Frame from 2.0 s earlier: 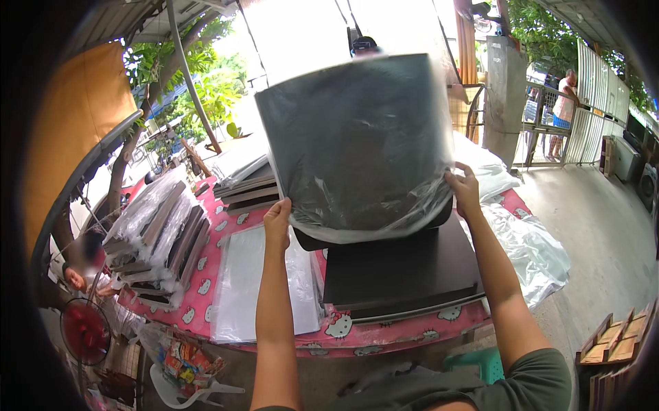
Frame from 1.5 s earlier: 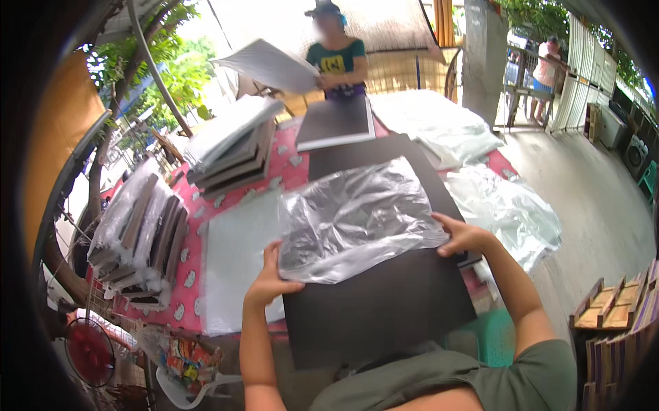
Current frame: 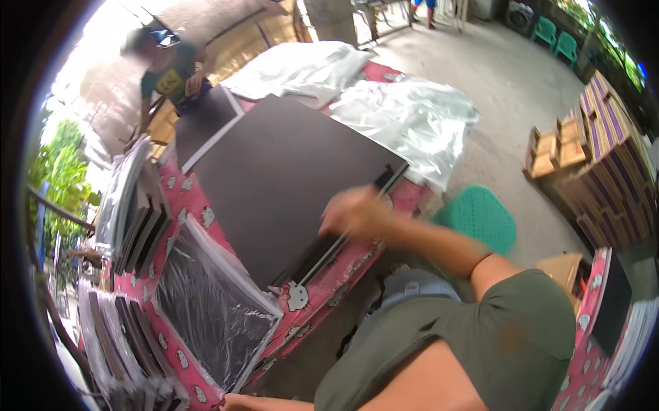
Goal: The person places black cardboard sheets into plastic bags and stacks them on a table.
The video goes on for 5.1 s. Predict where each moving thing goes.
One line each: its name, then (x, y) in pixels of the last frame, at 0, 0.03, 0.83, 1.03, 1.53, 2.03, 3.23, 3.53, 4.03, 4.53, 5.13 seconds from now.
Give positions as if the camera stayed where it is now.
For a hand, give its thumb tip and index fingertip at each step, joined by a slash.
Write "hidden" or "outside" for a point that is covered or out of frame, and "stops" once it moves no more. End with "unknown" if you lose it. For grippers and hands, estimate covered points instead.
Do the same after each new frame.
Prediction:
clear plastic bag: hidden hidden hidden hidden (376, 94) (292, 141) (339, 175) (319, 186) (318, 161) (267, 166) (279, 185)
bunch of translucent plastic bags: (407, 123) (407, 123) (407, 123) (424, 113) (424, 89) (338, 102) (411, 166) (357, 183) (343, 147) (479, 12) (411, 116)
left hand: (207, 390)/(202, 392) (206, 388)/(200, 390) (311, 180)/(290, 171) (330, 170)/(307, 162) (357, 85)/(354, 87) (220, 254)/(184, 258) (201, 172)/(208, 158) (215, 166)/(215, 158) (211, 158)/(224, 148) (158, 250)/(174, 241) (161, 220)/(179, 194)
right hand: (323, 260)/(311, 237) (341, 224)/(333, 200) (366, 110)/(371, 96) (368, 102)/(370, 100) (392, 117)/(381, 96) (338, 82)/(323, 77) (379, 116)/(381, 104) (374, 100)/(372, 96) (400, 50)/(389, 52) (460, 61)/(455, 51) (332, 144)/(301, 83)

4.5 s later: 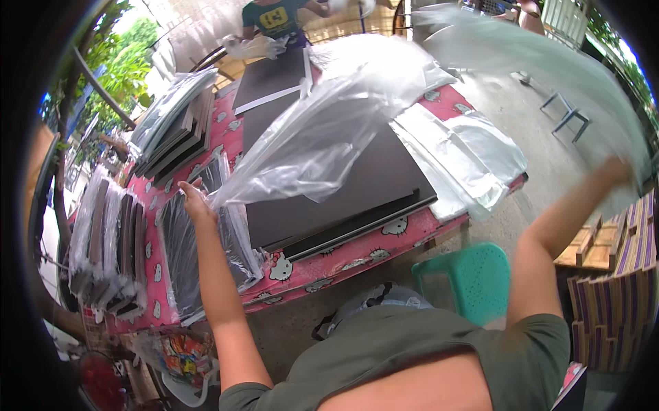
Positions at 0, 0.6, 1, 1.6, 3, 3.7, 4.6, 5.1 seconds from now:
clear plastic bag: (309, 144) (306, 167) (288, 175) (326, 224) (343, 247) (304, 283) (317, 275) (327, 221)
bunch of translucent plastic bags: (556, 77) (454, 150) stops
left hand: (179, 176)/(198, 174) (191, 154)/(216, 138) (186, 190)/(206, 172) (228, 202)/(235, 186) (252, 266)/(272, 254) (205, 290)/(220, 271) (231, 276)/(240, 258) (254, 242)/(251, 244)
right hand: (523, 119)/(522, 107) (368, 150)/(359, 84) (359, 233)/(347, 216) (348, 170)/(353, 169) (420, 240)/(408, 238) (418, 268)/(410, 251) (431, 230)/(426, 224) (405, 191)/(410, 187)

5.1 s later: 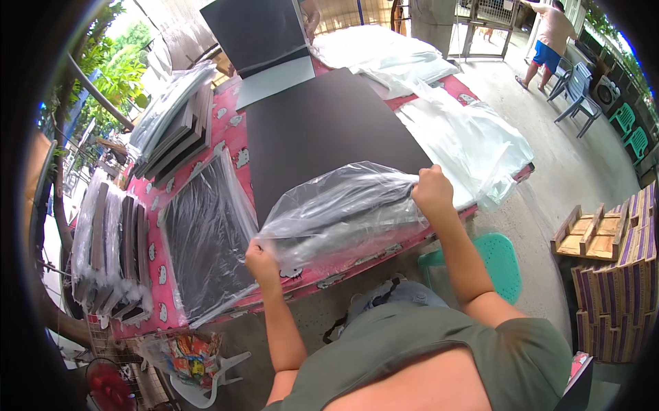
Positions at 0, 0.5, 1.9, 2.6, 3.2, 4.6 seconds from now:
black cardboard sheet with white back: (327, 139) (342, 170) (257, 62) (263, 47) (332, 224) (224, 227)
clear plastic bag: (342, 214) (363, 259) (243, 14) (250, 16) (308, 153) (225, 225)
left hand: (266, 237)/(262, 239) (258, 280)/(257, 275) (161, 97)/(157, 105) (151, 121)/(148, 118) (243, 224)/(225, 204) (170, 288)/(161, 287)
right hand: (420, 183)/(424, 179) (451, 214)/(443, 197) outside (368, 12)/(367, 9) (393, 160)/(392, 134) (454, 199)/(453, 188)

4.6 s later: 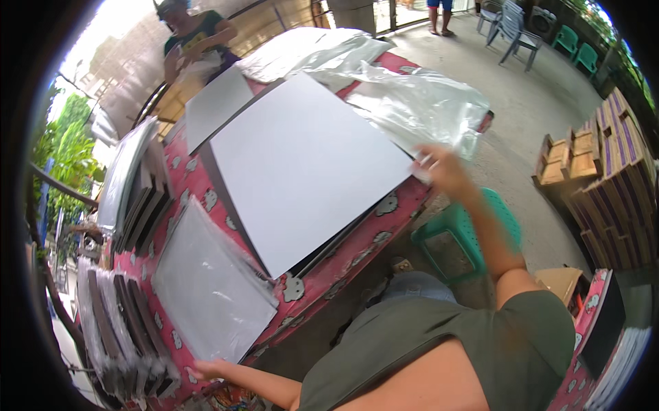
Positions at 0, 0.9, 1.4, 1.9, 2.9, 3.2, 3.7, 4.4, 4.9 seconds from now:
bunch of translucent plastic bags: (422, 106) (422, 106) (422, 106) (433, 107) (374, 109) (485, 24) (417, 113) stops
clear plastic bag: hidden hidden hidden hidden (334, 107) (281, 159) (278, 170) (278, 200) (307, 202)
left hand: (186, 353)/(177, 355) (276, 276)/(264, 262) (254, 296)/(239, 277) (343, 123)/(335, 103) (312, 103)/(325, 109) (189, 218)/(200, 212) (184, 209)/(207, 177) (181, 202)/(184, 189) (186, 197)/(196, 203)
right hand: (425, 172)/(421, 161) (486, 222)/(486, 207) (522, 180)/(527, 149) (453, 108)/(464, 103) (369, 106)/(364, 88) (484, 20)/(479, 15) (397, 141)/(362, 97) (239, 157)/(247, 152) (279, 165)/(273, 149)

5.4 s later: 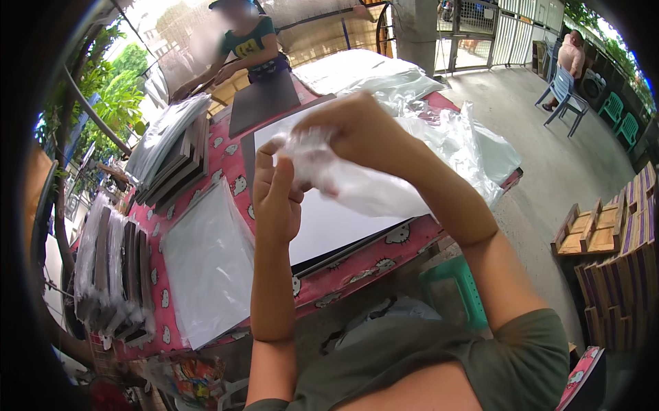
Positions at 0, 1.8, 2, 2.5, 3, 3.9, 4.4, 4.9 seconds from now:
black cardboard sheet with white back: (329, 195) (329, 195) (329, 195) (329, 195) (329, 195) (329, 195) (331, 203) (273, 115)
clear plastic bag: (345, 180) (308, 215) (330, 224) (325, 228) (324, 243) (362, 264) (360, 294) (261, 105)
left hand: (304, 160)/(307, 153) (221, 174)/(224, 160) (226, 180)/(228, 166) (217, 186)/(217, 171) (219, 200)/(217, 183) (268, 282)/(270, 277) (274, 307)/(267, 299) (120, 237)/(105, 215)
right hand: (318, 132)/(297, 110) (397, 224)/(398, 218) (414, 198)/(408, 197) (409, 220)/(398, 210) (420, 277)/(413, 271) (438, 231)/(438, 218) (439, 251)/(438, 241) (442, 13)/(434, 20)

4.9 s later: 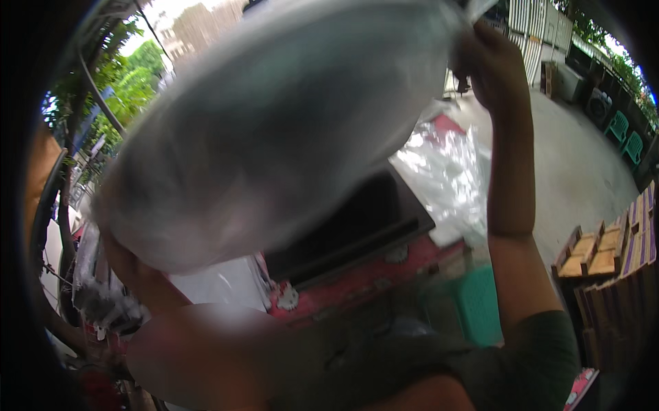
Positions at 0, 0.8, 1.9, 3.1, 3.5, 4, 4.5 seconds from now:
black cardboard sheet with white back: (288, 139) (309, 118) (350, 254) (353, 241) (351, 240) (311, 89) (281, 116)
clear plastic bag: (278, 128) (298, 95) (333, 205) (349, 214) (347, 216) (311, 73) (272, 90)
left hand: (133, 233)/(120, 210) (194, 140)/(190, 137) (257, 276)/(245, 254) (251, 317)/(248, 310) (284, 220)/(274, 218) (205, 119)/(200, 108) (160, 96)/(160, 88)
right hand: (449, 46)/(442, 52) (403, 60)/(404, 58) (410, 217)/(409, 194) (452, 273)/(453, 263) (402, 155)/(411, 157) outside outside

